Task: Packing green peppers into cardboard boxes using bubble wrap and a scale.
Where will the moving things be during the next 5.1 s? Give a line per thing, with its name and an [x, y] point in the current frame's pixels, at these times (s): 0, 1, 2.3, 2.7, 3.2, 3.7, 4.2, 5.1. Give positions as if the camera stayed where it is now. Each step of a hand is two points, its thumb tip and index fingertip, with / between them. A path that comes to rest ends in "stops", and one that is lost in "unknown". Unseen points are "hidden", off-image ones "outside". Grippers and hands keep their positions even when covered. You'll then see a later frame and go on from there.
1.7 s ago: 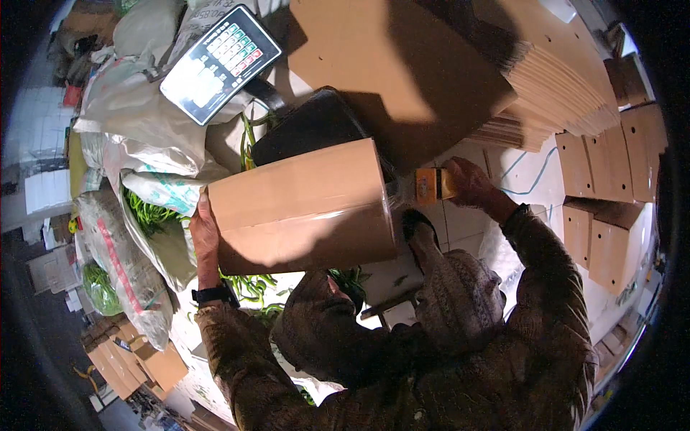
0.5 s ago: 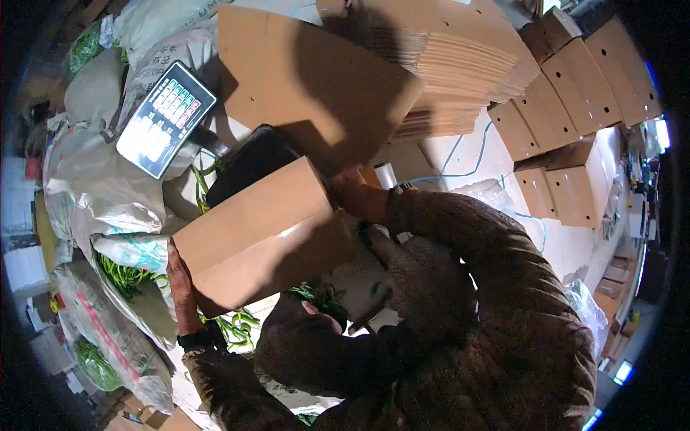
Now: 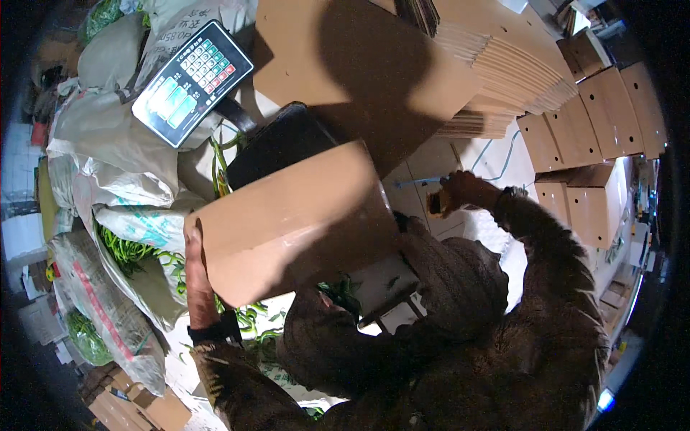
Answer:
sealed cardboard box: [293, 224] [655, 248] [633, 205] stops
yellow tape dispenser: [440, 201] [486, 205] stops
left hand: [191, 230]/[208, 217] [637, 157]/[618, 143] [616, 214]/[610, 182] [618, 207]/[608, 178] [614, 194]/[608, 171] [589, 184]/[581, 168] [547, 174]/[537, 175] [565, 182]/[557, 179]
right hand: [440, 200]/[444, 191] [650, 278]/[646, 252] [612, 239]/[611, 231] [615, 241]/[613, 233] [618, 233]/[615, 224] [575, 240]/[572, 236] [563, 203]/[561, 198] [560, 187]/[569, 177]

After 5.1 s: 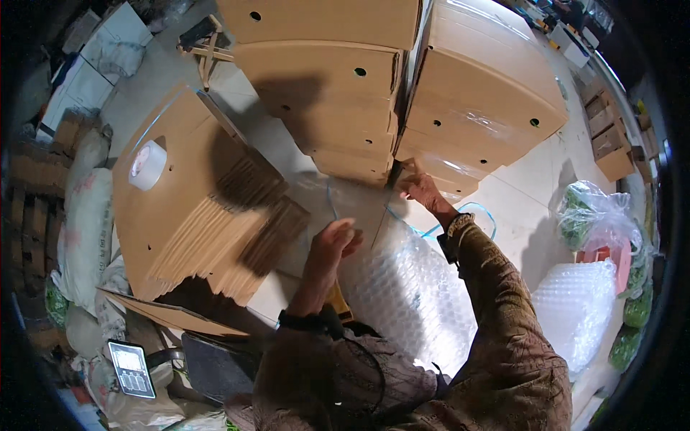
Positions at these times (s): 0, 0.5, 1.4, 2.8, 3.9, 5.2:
folding cardboard box: [172, 316] [172, 316] [172, 316] [221, 406] [216, 396] [220, 405]
left hand: [359, 229]/[362, 223] [326, 241]/[333, 234] outside outside outside outside
right hand: [405, 187]/[410, 159] [416, 185]/[419, 171] [218, 270]/[207, 256] outside [189, 408]/[170, 409] [225, 424]/[191, 417]

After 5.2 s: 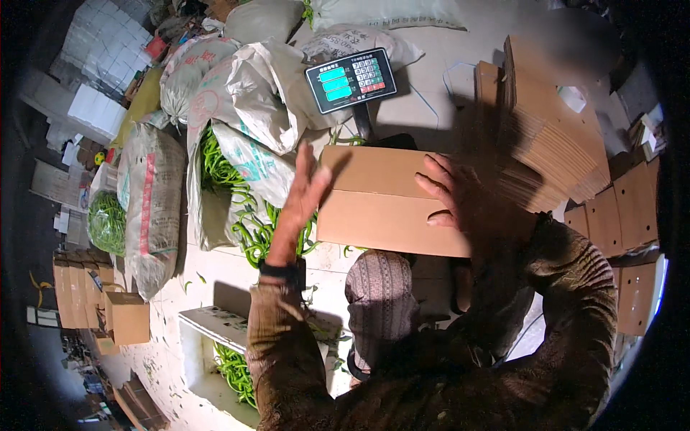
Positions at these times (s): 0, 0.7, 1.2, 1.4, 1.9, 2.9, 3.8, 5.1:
folding cardboard box: [394, 201] [404, 213] [400, 208] [400, 204] [407, 194] [383, 205] [383, 219] [367, 214]
yellow tape dispenser: [525, 250] [525, 250] [525, 250] [525, 250] [525, 250] [525, 250] [507, 266] [327, 185]
left hand: [327, 169]/[307, 146] [338, 161]/[329, 155] [353, 168]/[334, 148] [336, 163]/[326, 147] [360, 153]/[346, 141] [326, 180]/[308, 169] [330, 187]/[318, 170] [302, 197]/[298, 191]
right hand: [435, 222]/[424, 178] [462, 170]/[456, 154] [461, 190]/[469, 153] [458, 178]/[472, 143] [498, 177]/[491, 170] [443, 168]/[432, 166] [507, 270]/[510, 256] [381, 214]/[370, 180]

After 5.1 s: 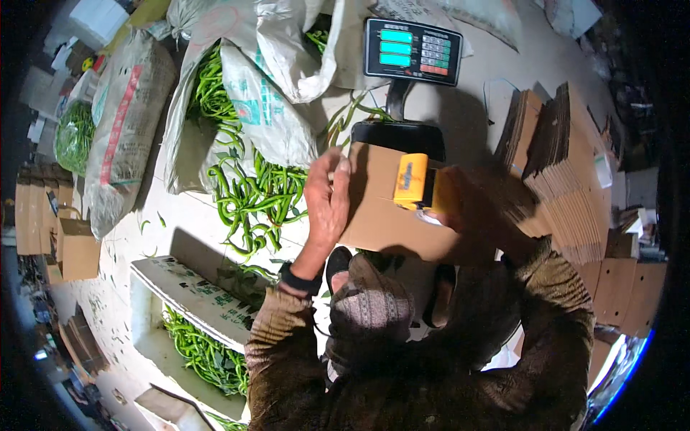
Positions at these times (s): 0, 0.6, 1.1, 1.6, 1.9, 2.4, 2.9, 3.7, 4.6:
folding cardboard box: [404, 205] [408, 197] [408, 197] [408, 197] [408, 197] [401, 194] [402, 182] [492, 214] [489, 215]
yellow tape dispenser: [423, 185] [430, 191] [417, 185] [425, 192] [419, 191] [425, 199] [475, 219] [528, 243] [506, 240]
left hand: [346, 164]/[339, 151] [399, 183]/[406, 194] [328, 162]/[331, 174] [292, 166]/[295, 176] [330, 178]/[329, 182] [361, 176]/[359, 173] [371, 132]/[375, 125] [388, 143]/[370, 124] [377, 139]/[366, 121]
right hand: [429, 218]/[435, 176] [442, 220]/[451, 184] [437, 219]/[443, 177] [446, 221]/[453, 182] [443, 216]/[448, 180] [452, 222]/[455, 187] unknown

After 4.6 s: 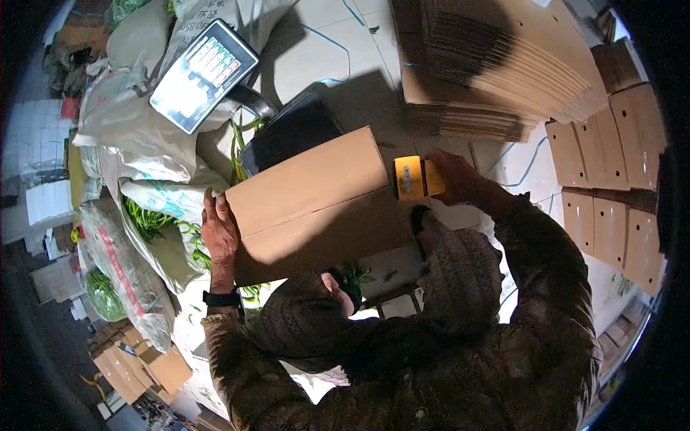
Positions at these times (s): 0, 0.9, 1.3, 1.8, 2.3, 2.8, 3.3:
folding cardboard box: [315, 210] [318, 208] [315, 212] [282, 217] [231, 265] [216, 236] [253, 211]
yellow tape dispenser: [418, 178] [418, 164] [432, 185] [495, 195] hidden hidden hidden
left hand: [223, 199]/[214, 187] [223, 196]/[210, 188] [221, 200]/[208, 190] [192, 243]/[190, 233] [225, 318]/[233, 311] [172, 254]/[178, 235] [255, 225]/[231, 198]
right hand: [432, 193]/[426, 159] [409, 180]/[404, 170] [424, 200]/[426, 191] [380, 196]/[379, 194] [323, 225]/[307, 201] [297, 261]/[293, 203] [363, 298]/[354, 278]

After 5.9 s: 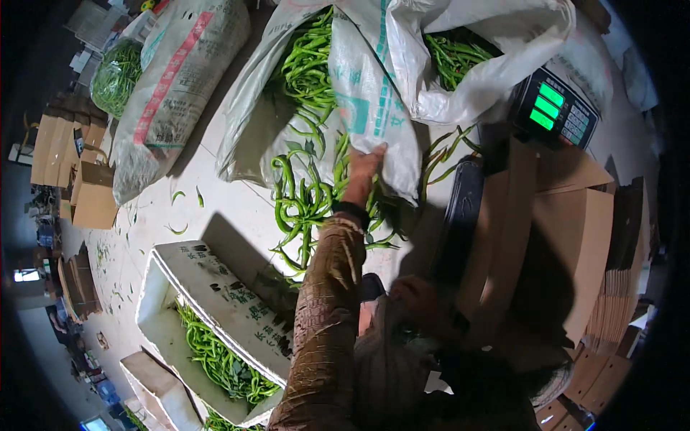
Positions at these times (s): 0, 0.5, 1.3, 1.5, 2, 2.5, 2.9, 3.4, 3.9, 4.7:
white woven pepper sack with teal print: [340, 92] [330, 87] [345, 120] [348, 121] [367, 118] [372, 159] stops
bunch of green peppers: hidden hidden hidden hidden [397, 191] [361, 223] [340, 230] [300, 271] [316, 354] [369, 430]
left hand: [382, 143]/[365, 143] [460, 175]/[455, 168] [485, 260]/[486, 234] [444, 227]/[440, 207] [398, 187]/[372, 147] [363, 229]/[347, 206] [355, 259]/[336, 218] [287, 285]/[296, 240] [277, 360]/[300, 314] outside/[372, 384]
right hand: [399, 288]/[394, 286] [385, 258]/[382, 256] [392, 231]/[392, 223] [442, 215]/[440, 207] [422, 205]/[428, 197] [383, 234]/[374, 228] [354, 249]/[352, 236] [408, 270]/[376, 247] [526, 318]/[471, 284] outside/[545, 358]

